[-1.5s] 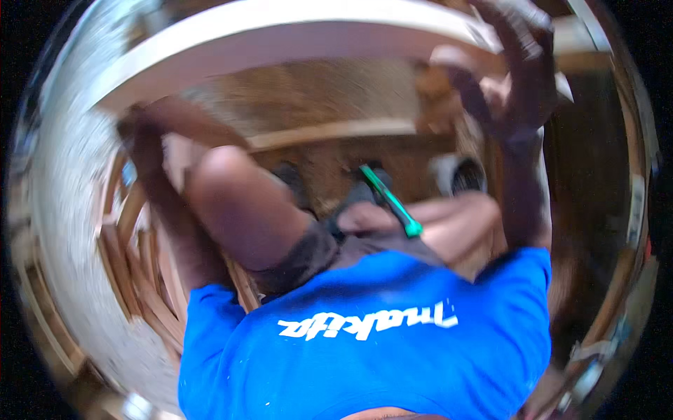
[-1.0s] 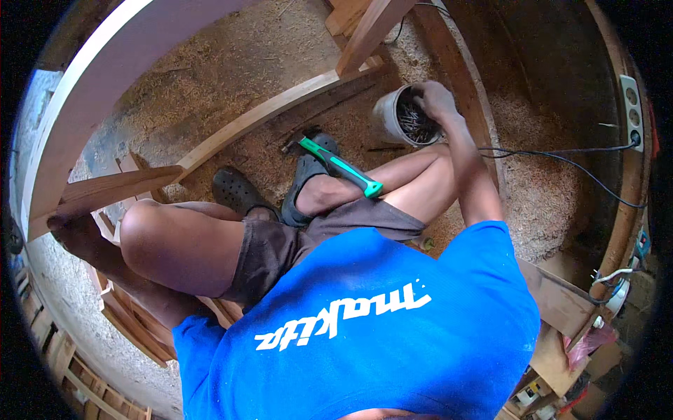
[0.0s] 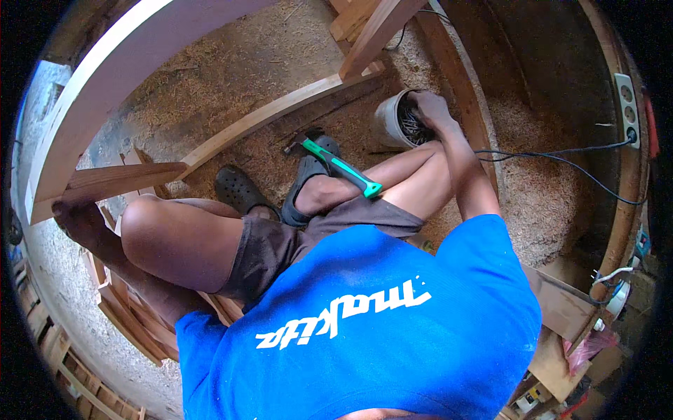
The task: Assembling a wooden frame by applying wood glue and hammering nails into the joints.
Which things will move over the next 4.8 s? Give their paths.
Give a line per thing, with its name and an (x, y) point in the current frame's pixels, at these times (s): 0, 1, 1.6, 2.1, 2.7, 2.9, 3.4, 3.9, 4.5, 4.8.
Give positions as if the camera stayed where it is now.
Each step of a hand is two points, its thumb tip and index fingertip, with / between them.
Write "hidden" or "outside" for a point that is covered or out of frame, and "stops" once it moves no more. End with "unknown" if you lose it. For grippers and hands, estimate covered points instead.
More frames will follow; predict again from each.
curved wooden frame: (147, 40) (162, 52) (101, 109) (99, 101) (114, 83) (109, 83) (114, 80) (109, 83) (102, 113) (109, 111)
long steel nail: hidden hidden (28, 217) (30, 213) (29, 197) (29, 191) (28, 175) (29, 177) (27, 179) (25, 167)
left hand: (55, 205)/(57, 189) (88, 176)/(82, 160) (75, 186)/(62, 169) (74, 184)/(63, 165) (71, 184)/(62, 159) (71, 183)/(61, 160) stops
right hand: (415, 108)/(411, 97) (331, 11)/outside unknown

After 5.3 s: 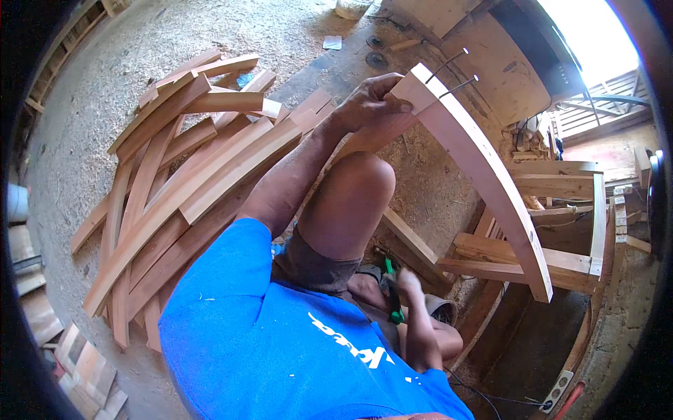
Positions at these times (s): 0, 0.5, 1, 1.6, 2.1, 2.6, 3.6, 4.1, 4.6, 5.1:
green-handled claw hammer: (392, 286) (442, 268) (598, 222) (587, 170) (590, 196) (579, 171) (608, 186) (614, 193) (618, 200) (612, 182)
left hand: (410, 107)/(417, 89) (407, 107)/(416, 90) (408, 103)/(416, 88) (409, 105)/(417, 90) (408, 107)/(414, 91) (407, 106)/(415, 91) (405, 95)/(414, 86) stops
right hand: (385, 275)/(400, 276) (430, 289)/(443, 273) (592, 235)/(597, 211) (578, 162)/(578, 151) (587, 165)/(590, 153) (555, 143)/(556, 125) (613, 131)/(623, 121) unknown

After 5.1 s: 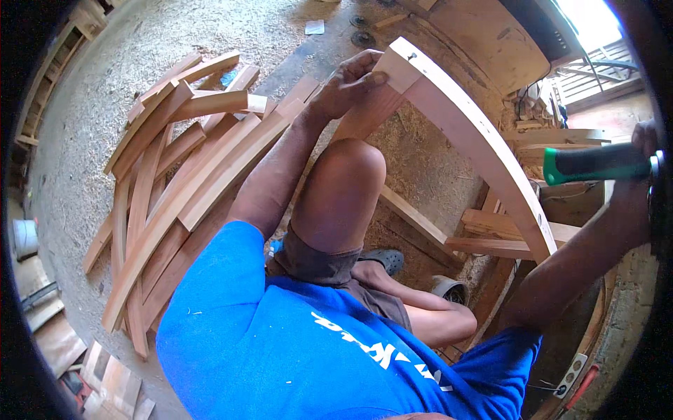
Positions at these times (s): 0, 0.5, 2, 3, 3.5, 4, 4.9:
curved wooden frame: (484, 141) (485, 141) (497, 153) (498, 179) (501, 187) (513, 79) (463, 192)
green-handled claw hammer: (626, 162) (610, 141) (457, 248) (386, 268) stops
left hand: (386, 78)/(392, 65) (388, 74)/(395, 65) (384, 72)/(395, 61) (342, 26)/(361, 51) (290, 47)/(330, 57) (80, 190)/(137, 80) (461, 82)/(464, 66)
right hand: (628, 112)/(619, 116) (599, 55)/(591, 56) (461, 244)/(459, 223) (535, 237)/(524, 216) (541, 236)/(530, 215) (599, 166)/(575, 137) (539, 162)/(534, 147)

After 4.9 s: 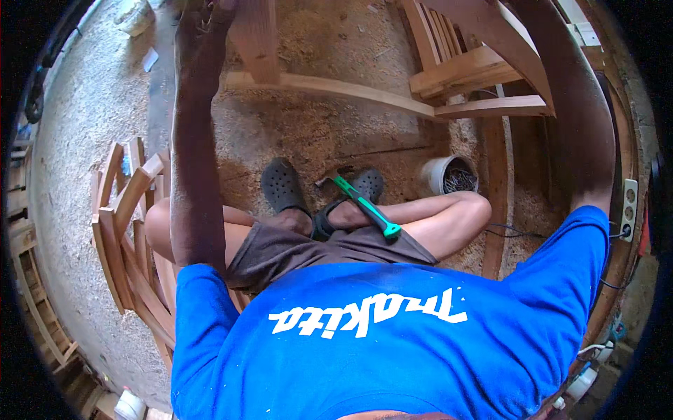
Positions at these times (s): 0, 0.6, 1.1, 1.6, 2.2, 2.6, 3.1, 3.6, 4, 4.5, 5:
curved wooden frame: (342, 92) (359, 118) (354, 115) outside outside outside outside outside outside (337, 6) (337, 7)
left hand: (216, 1)/outside (233, 12)/(239, 8) (247, 13)/(244, 7) outside (268, 10)/outside (231, 26)/(223, 7) (210, 24)/(211, 8) (211, 20)/(221, 6) (230, 36)/(217, 16) (264, 35)/(252, 10) (276, 39)/(255, 9)
right hand: outside outside outside outside outside (485, 125)/(488, 119) (464, 175)/(464, 169) (481, 185)/(482, 179) (478, 178)/(479, 176) outside outside

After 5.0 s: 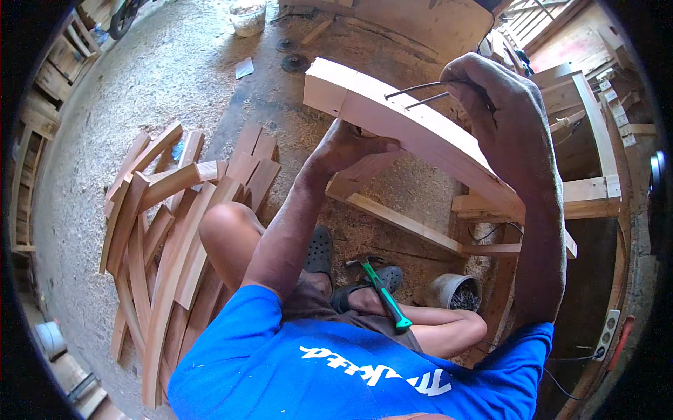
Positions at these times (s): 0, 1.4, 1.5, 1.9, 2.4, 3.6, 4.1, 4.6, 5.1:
curved wooden frame: (447, 145) (467, 157) (466, 157) (463, 150) (448, 149) (469, 152) stops
green-handled claw hammer: (383, 293) (383, 293) (383, 293) (383, 293) (383, 293) (403, 281) (553, 165) (599, 193) (594, 196)
long steel nail: (426, 101) (416, 91) (415, 91) (418, 97) stops
long steel nail: (412, 89) (404, 87) (402, 85) (565, 93) (459, 117) (439, 127) stops
right hand: (455, 84)/(454, 77) (424, 81)/(419, 72) (424, 78)/(420, 71) (509, 86)/(503, 78) (437, 108)/(437, 104) (400, 284)/(406, 270) (547, 145)/(550, 113) (570, 144)/(575, 106) (554, 160)/(559, 129)

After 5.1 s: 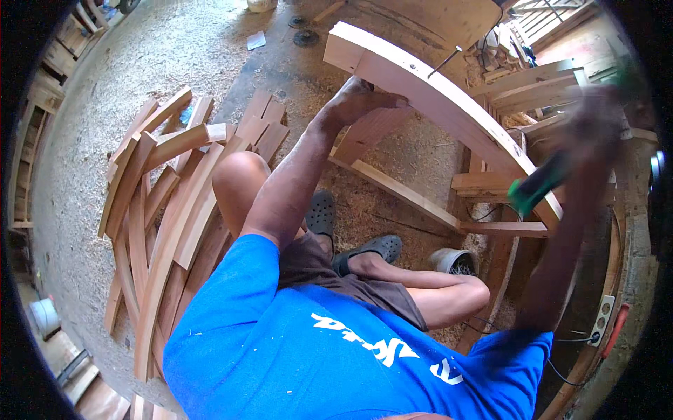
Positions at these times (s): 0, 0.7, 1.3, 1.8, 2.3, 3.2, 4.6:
curved wooden frame: (468, 118) (474, 119) (472, 120) (471, 121) (471, 126) (513, 163) (433, 26)
green-handled claw hammer: (584, 142) (569, 192) (585, 135) (612, 147) (613, 144) (453, 285) (444, 236)
left hand: (400, 104)/(402, 79) (410, 101)/(404, 73) (410, 104)/(403, 75) (409, 105)/(406, 79) (408, 109)/(405, 78) (482, 118)/(495, 81) (414, 24)/(415, 12)
right hand: (548, 117)/(551, 92) (561, 189)/(573, 159) (567, 101)/(574, 68) (606, 110)/(605, 98) unknown

